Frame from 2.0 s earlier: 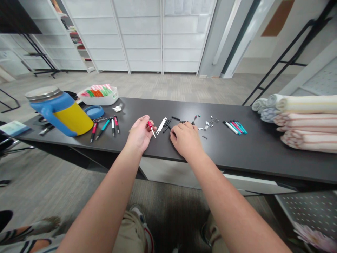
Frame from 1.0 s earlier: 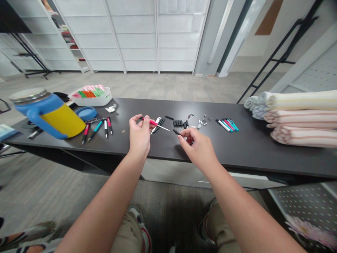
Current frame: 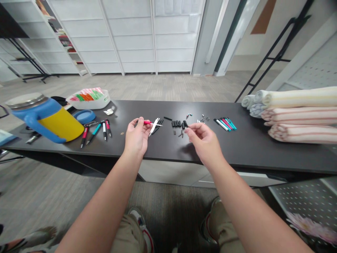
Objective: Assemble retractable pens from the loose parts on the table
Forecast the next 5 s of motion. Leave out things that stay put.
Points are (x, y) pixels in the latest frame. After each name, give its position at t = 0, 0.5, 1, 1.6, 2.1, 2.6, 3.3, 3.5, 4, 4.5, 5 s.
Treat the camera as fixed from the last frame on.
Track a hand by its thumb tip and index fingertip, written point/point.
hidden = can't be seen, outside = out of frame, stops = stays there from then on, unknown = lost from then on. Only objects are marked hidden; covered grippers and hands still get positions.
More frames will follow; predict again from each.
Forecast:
red pen barrel with white refill: (147, 122) (147, 123) (150, 123) (155, 124) (158, 126) (157, 125) (160, 126) (160, 127) (162, 127) (156, 124) (157, 124)
black pen front tube: (186, 125) (195, 130) (202, 134) (189, 137) (188, 137) (188, 137) (187, 138) (185, 138) (186, 138) (183, 132) (184, 134)
small pen spring: (196, 135) (196, 135) (188, 134) (177, 133) (177, 134) (177, 133) (177, 135) (177, 134) (175, 132) stops
left hand: (143, 116)/(138, 120) (144, 116)/(140, 120) (146, 116)/(140, 119) (152, 118)/(144, 119) (156, 119)/(146, 119) (153, 118)/(144, 119) (158, 120)/(148, 120) (158, 121)/(149, 119) (161, 121)/(152, 120) (153, 119)/(147, 120) (155, 119)/(147, 120)
right hand: (187, 130)/(189, 129) (205, 121)/(203, 122) (196, 135)/(197, 136) (180, 136)/(180, 137) (179, 137)/(179, 137) (180, 137)/(180, 137) (180, 138)/(180, 138) (179, 139)/(179, 139) (176, 139)/(179, 137) (180, 135)/(181, 134) (180, 136)/(180, 135)

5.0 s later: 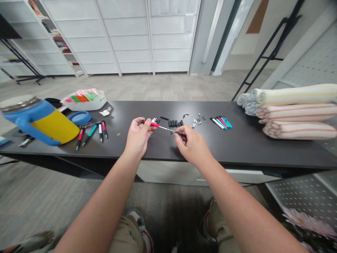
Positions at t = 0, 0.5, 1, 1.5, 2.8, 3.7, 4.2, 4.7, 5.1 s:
red pen barrel with white refill: (154, 124) (156, 126) (165, 131) stops
left hand: (151, 120)/(144, 120) (153, 120)/(146, 120) (165, 127)/(158, 125) (165, 127)/(158, 125) (166, 130)/(160, 127) stops

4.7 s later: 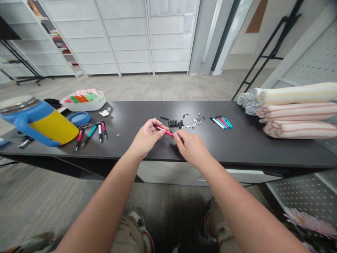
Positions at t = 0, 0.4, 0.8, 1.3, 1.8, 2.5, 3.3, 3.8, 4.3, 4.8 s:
red pen barrel with white refill: (165, 131) (166, 131) (162, 129) (157, 126) (159, 129) (167, 132) stops
left hand: (166, 131)/(160, 126) (166, 130)/(160, 126) (161, 127)/(156, 124) (157, 123)/(152, 123) (161, 125)/(154, 124) (167, 132)/(163, 129) (169, 131)/(166, 132) (169, 132)/(164, 131) stops

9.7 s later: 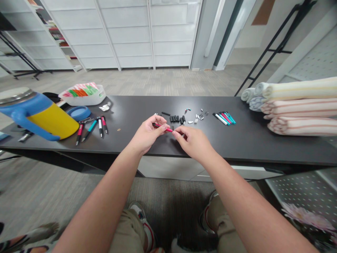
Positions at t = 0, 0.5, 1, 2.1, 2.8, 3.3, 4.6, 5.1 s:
right hand: (173, 134)/(173, 136) (173, 135)/(174, 141) (175, 132)/(174, 138) (173, 135)/(174, 141) (173, 136)/(175, 142) stops

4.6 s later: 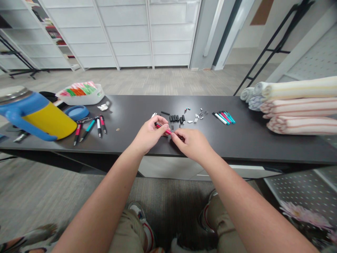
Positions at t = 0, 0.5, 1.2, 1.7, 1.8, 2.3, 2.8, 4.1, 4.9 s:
black pen front tube: (180, 137) (180, 137) (180, 137) (180, 137) (180, 137) (180, 138) (180, 137) (180, 137) (173, 132)
left hand: (169, 126)/(167, 124) (170, 126)/(167, 124) (169, 126)/(167, 124) (170, 126)/(167, 124) (169, 126)/(167, 124) (169, 126)/(167, 124) (169, 126)/(167, 124) (169, 125)/(166, 124) (166, 120)/(157, 114)

